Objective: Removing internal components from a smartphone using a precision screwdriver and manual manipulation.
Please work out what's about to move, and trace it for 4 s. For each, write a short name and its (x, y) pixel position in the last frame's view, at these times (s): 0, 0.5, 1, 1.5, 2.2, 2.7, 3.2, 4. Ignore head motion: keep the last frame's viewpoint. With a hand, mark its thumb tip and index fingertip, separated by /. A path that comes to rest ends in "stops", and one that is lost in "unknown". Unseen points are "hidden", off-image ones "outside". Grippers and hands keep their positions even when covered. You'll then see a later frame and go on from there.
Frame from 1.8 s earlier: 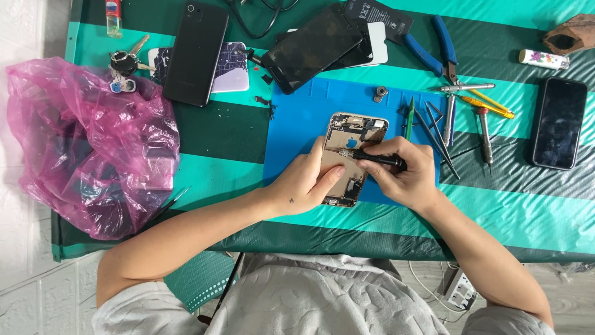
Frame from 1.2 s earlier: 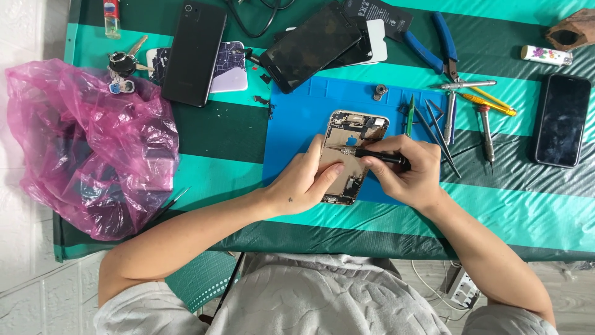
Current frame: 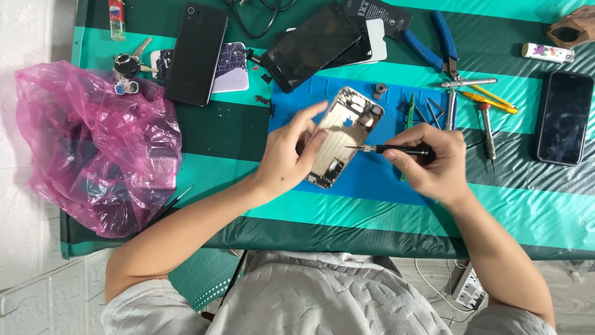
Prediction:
opened gold phone housing: (341, 138) (341, 125) (349, 123) (350, 126) stops
left hand: (322, 133)/(325, 103) (321, 131)/(328, 104) (334, 156)/(340, 149) (340, 156)/(338, 154) (339, 153)/(337, 156) stops
right hand: (384, 150)/(389, 143) (380, 160)/(384, 154) (377, 155)/(381, 151) (374, 155)/(379, 152) stops

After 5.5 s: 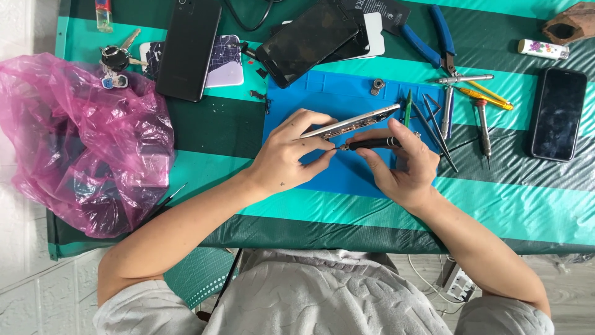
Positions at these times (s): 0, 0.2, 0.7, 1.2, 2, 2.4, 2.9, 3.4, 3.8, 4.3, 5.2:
black precision screwdriver: (369, 143) (369, 144) (371, 143) (339, 138) (342, 136) (340, 136) (333, 138) (340, 146) (345, 140) stops
left hand: (333, 146)/(333, 149) (333, 145)/(333, 148) (329, 159)/(342, 129) (309, 153)/(332, 112) (299, 154)/(336, 115) (299, 154)/(335, 115) (299, 153)/(335, 116) (301, 154)/(336, 115) (302, 154)/(337, 115) (303, 154)/(339, 110) (301, 153)/(336, 108)
right hand: (361, 150)/(392, 116) (360, 150)/(391, 116) (363, 148)/(395, 113) (323, 144)/(339, 107) (329, 138)/(343, 108) (325, 138)/(338, 107) (324, 141)/(330, 112) (318, 147)/(307, 132) (322, 144)/(311, 129) (318, 151)/(307, 131) (322, 143)/(309, 127)

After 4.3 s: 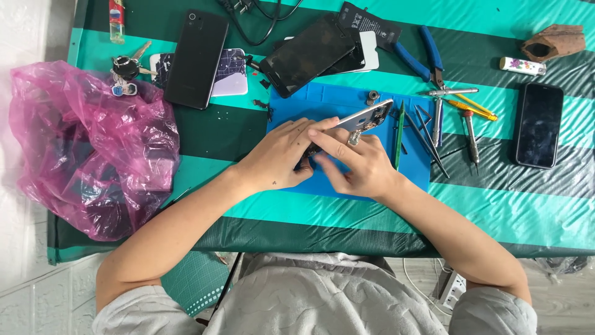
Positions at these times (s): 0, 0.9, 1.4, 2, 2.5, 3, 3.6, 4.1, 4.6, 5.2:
black precision screwdriver: (344, 143) (342, 141) (344, 141) (340, 141) (340, 141) (341, 143) (339, 142) (338, 142) (337, 146) (390, 148)
left hand: (303, 158)/(338, 116) (302, 157)/(336, 114) (304, 157)/(335, 118) (302, 157)/(338, 115) (303, 157)/(334, 117) (304, 158)/(335, 116) (303, 158)/(337, 114) (304, 158)/(337, 115) (304, 159)/(336, 115) (322, 152)/(335, 102)
right hand: (318, 154)/(309, 135) (322, 147)/(310, 131) (323, 147)/(313, 130) (321, 145)/(307, 130) (322, 145)/(310, 128) (317, 148)/(307, 135) (322, 147)/(308, 133) (321, 146)/(306, 131) (316, 149)/(300, 136) (376, 142)/(372, 120)

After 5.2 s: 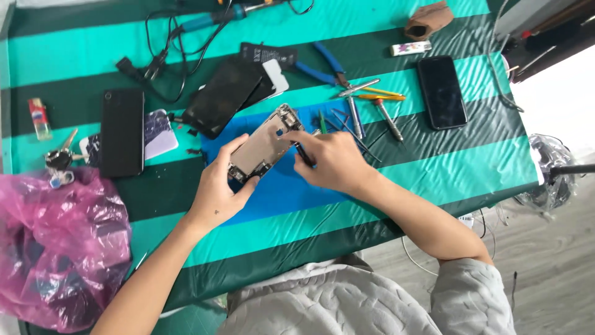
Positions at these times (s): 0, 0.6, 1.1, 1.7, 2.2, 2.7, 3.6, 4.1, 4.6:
opened gold phone housing: (264, 146) (252, 135) (253, 132) (256, 136) (255, 138) (254, 136) (262, 147) (214, 169) (214, 169)
black precision screwdriver: (305, 156) (305, 161) (302, 174) stops
black working smartphone: (442, 92) (442, 92) (442, 92) (442, 92) (442, 92) (426, 80) (382, 46) (260, 140) (259, 136)
left hand: (256, 179)/(249, 132) (246, 168)/(231, 129) (250, 168)/(229, 128) (241, 173)/(233, 132) (241, 171)/(234, 132) (244, 167)/(232, 131) (264, 181)/(230, 140) (273, 211)/(228, 142) (270, 201)/(229, 140)
right hand: (298, 154)/(286, 137) (298, 157)/(296, 136) (298, 139)/(298, 94) (302, 132)/(291, 108) (302, 132)/(291, 110) (381, 80)/(393, 53) (360, 80)/(414, 11) (278, 173)/(285, 106) (277, 159)/(278, 98)

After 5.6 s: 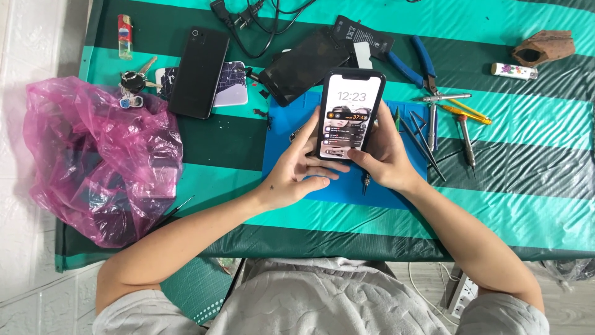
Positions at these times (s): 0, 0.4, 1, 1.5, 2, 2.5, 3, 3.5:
black working smartphone: (349, 115) (351, 116) (352, 116) (352, 117) (352, 116) (349, 117) (346, 123) (344, 127)
left hand: (330, 179)/(318, 109) (330, 179)/(318, 110) (326, 179)/(322, 110) (327, 179)/(321, 111) (328, 179)/(320, 112) (328, 183)/(318, 108) (317, 169)/(317, 117) (320, 163)/(321, 114)
right hand: (349, 150)/(366, 85) (351, 150)/(367, 85) (355, 146)/(369, 84) (360, 136)/(368, 84) (360, 132)/(369, 84) (358, 156)/(361, 97) (354, 181)/(353, 104) (342, 174)/(348, 118)

